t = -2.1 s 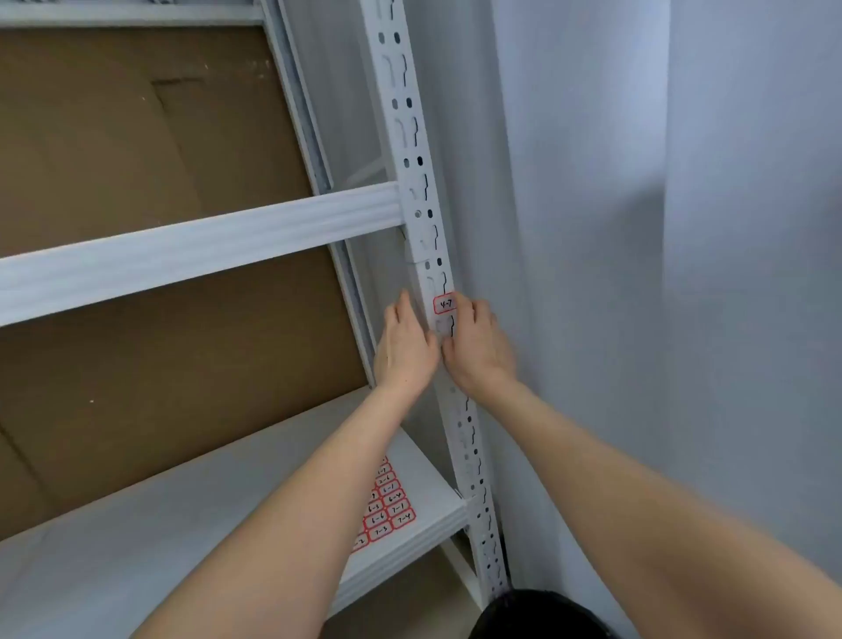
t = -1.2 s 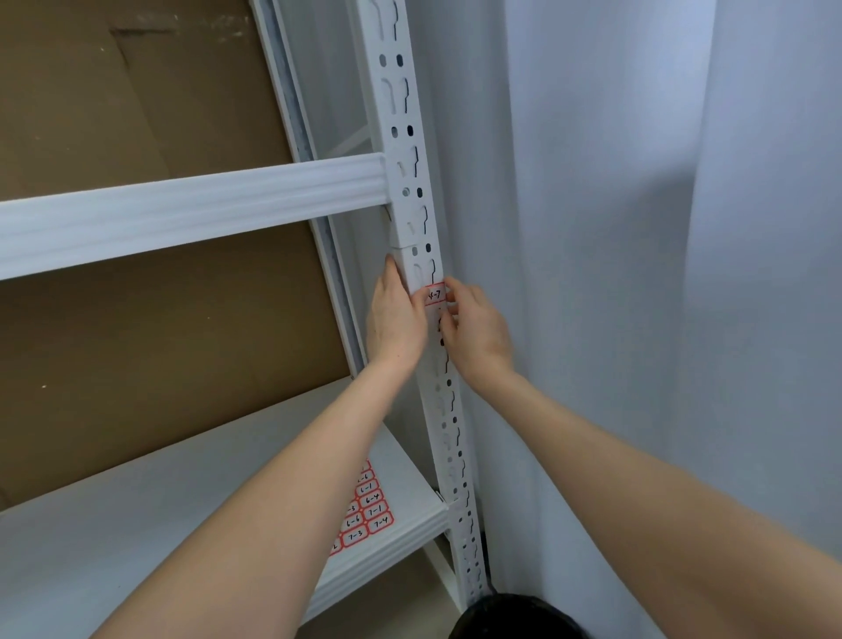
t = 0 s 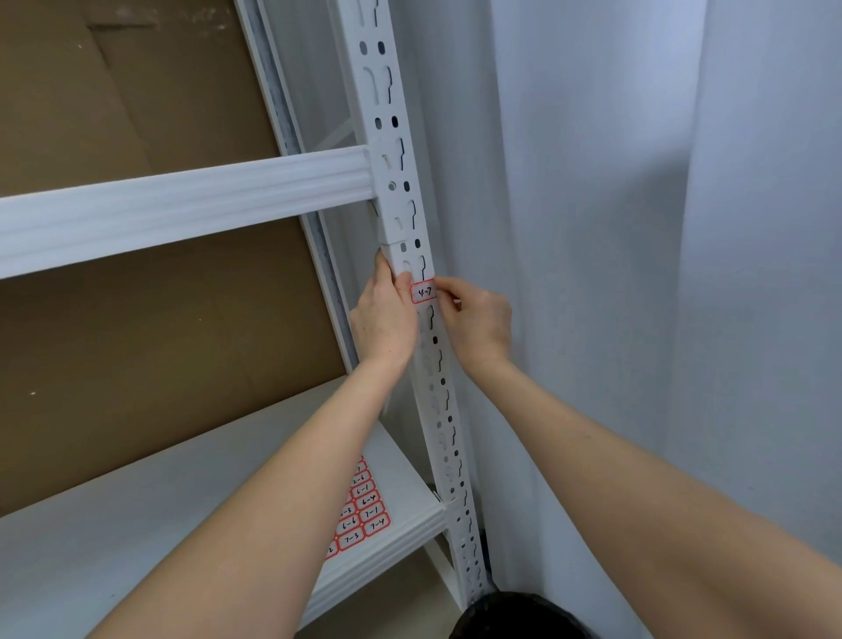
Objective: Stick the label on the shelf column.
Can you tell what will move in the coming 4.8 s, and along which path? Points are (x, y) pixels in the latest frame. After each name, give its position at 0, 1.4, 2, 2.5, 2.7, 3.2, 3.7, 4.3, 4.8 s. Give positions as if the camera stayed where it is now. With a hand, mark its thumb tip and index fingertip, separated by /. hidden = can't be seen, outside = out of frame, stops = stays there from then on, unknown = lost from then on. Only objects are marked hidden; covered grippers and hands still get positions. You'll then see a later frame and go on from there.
right hand: (441, 286)/(431, 279) (443, 282)/(434, 284) (441, 287)/(434, 277) (443, 283)/(434, 286) (441, 296)/(436, 300) (444, 288)/(433, 279) stops

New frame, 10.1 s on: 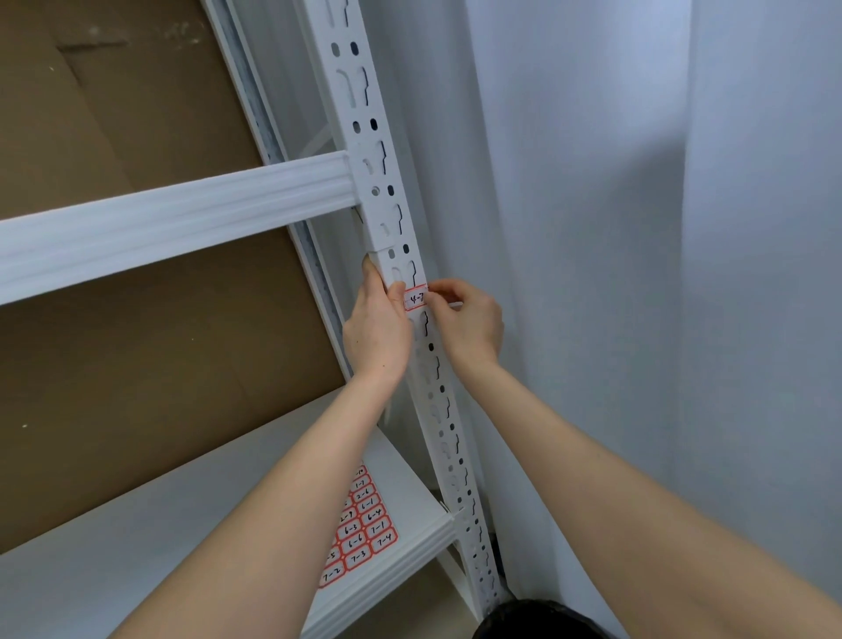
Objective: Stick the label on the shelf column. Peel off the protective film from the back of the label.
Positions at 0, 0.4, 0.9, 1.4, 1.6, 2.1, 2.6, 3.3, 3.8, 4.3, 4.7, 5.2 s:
small scrap of protective film: hidden hidden hidden hidden hidden hidden hidden hidden hidden hidden (441, 366) (455, 408)
left hand: (391, 280)/(372, 257) (391, 280)/(372, 259) (392, 279)/(370, 255) (391, 279)/(370, 257) (391, 279)/(368, 256) (392, 276)/(365, 253) (393, 276)/(364, 252) (391, 278)/(365, 251) (392, 277)/(364, 251) (394, 287)/(371, 263) (413, 342)/(386, 314) (417, 372)/(408, 360)
right hand: (429, 289)/(426, 282) (432, 287)/(431, 294) (433, 287)/(431, 297) (431, 290)/(430, 289) (432, 290)/(432, 297) (438, 290)/(433, 301) (441, 289)/(433, 298) (426, 288)/(417, 296) (434, 292)/(425, 289) (439, 329)/(452, 347) (440, 366)/(446, 385) (465, 414)/(457, 414)

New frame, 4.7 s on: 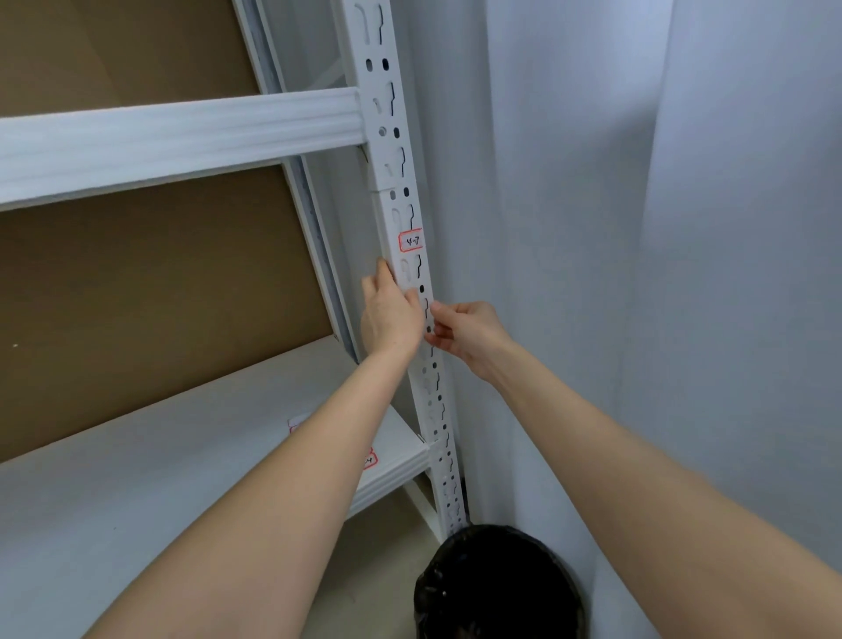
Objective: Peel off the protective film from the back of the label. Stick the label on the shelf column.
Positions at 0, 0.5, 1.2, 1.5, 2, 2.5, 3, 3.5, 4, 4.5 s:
small scrap of protective film: (430, 304) (440, 343) (472, 457) (477, 472) (473, 467) (481, 457) (477, 451) hidden hidden hidden
left hand: (406, 282)/(383, 256) (407, 310)/(400, 300) (464, 465)/(470, 455) (451, 467)/(462, 464) (467, 469)/(472, 463) (473, 471)/(473, 462) (471, 466)/(471, 454) (463, 435)/(465, 428) (408, 280)/(416, 278) (393, 210)/(353, 191)
right hand: (429, 305)/(434, 322) (448, 349)/(442, 347) (481, 464)/(483, 459) (479, 471)/(480, 467) (480, 466)/(475, 460) (488, 456)/(485, 451) (483, 450)/(483, 446) (476, 425)/(476, 424) (439, 285)/(430, 285) (412, 242)/(426, 220)

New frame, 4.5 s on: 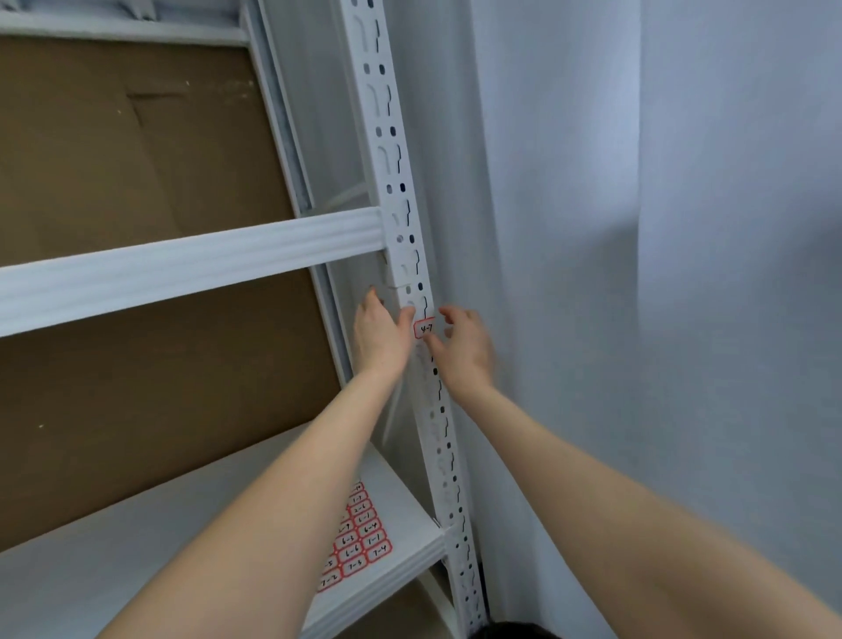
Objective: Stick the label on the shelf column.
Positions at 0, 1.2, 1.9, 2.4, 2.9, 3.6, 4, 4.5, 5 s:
left hand: (408, 303)/(372, 286) (405, 311)/(398, 297) stops
right hand: (426, 330)/(438, 309) (441, 325)/(426, 322) (441, 324)/(431, 317) (441, 324)/(431, 314) (443, 326)/(433, 325) (440, 326)/(429, 327) (440, 322)/(428, 318) (441, 326)/(432, 316) (443, 327)/(435, 324)

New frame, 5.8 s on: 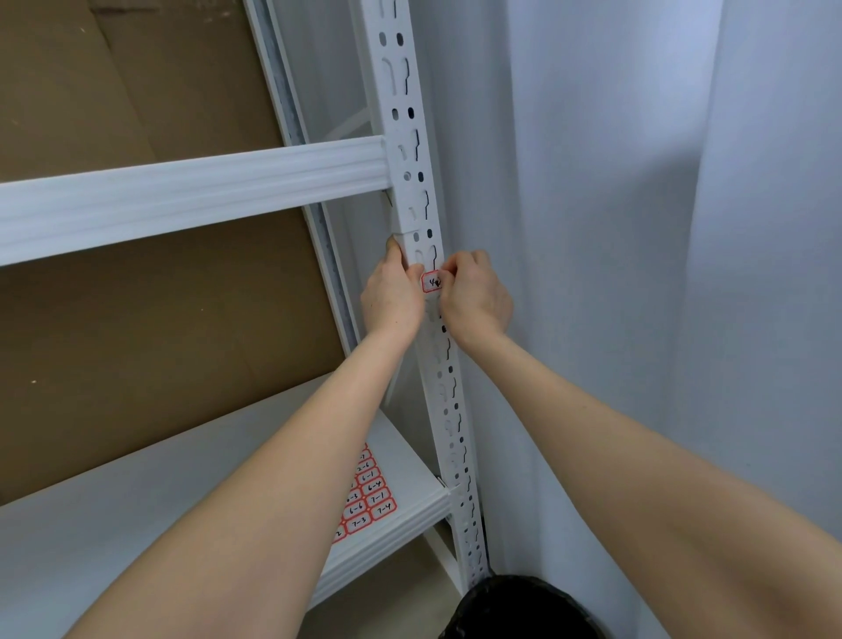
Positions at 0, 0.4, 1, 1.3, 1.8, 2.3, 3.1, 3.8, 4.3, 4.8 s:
right hand: (450, 265)/(448, 274) (451, 268)/(447, 271) (438, 284)/(432, 273) (439, 276)/(432, 275) (441, 281)/(436, 273) (448, 278)/(444, 277) (446, 271)/(447, 281) (442, 282)/(434, 276) (447, 281)/(441, 274) (440, 276)/(435, 274)

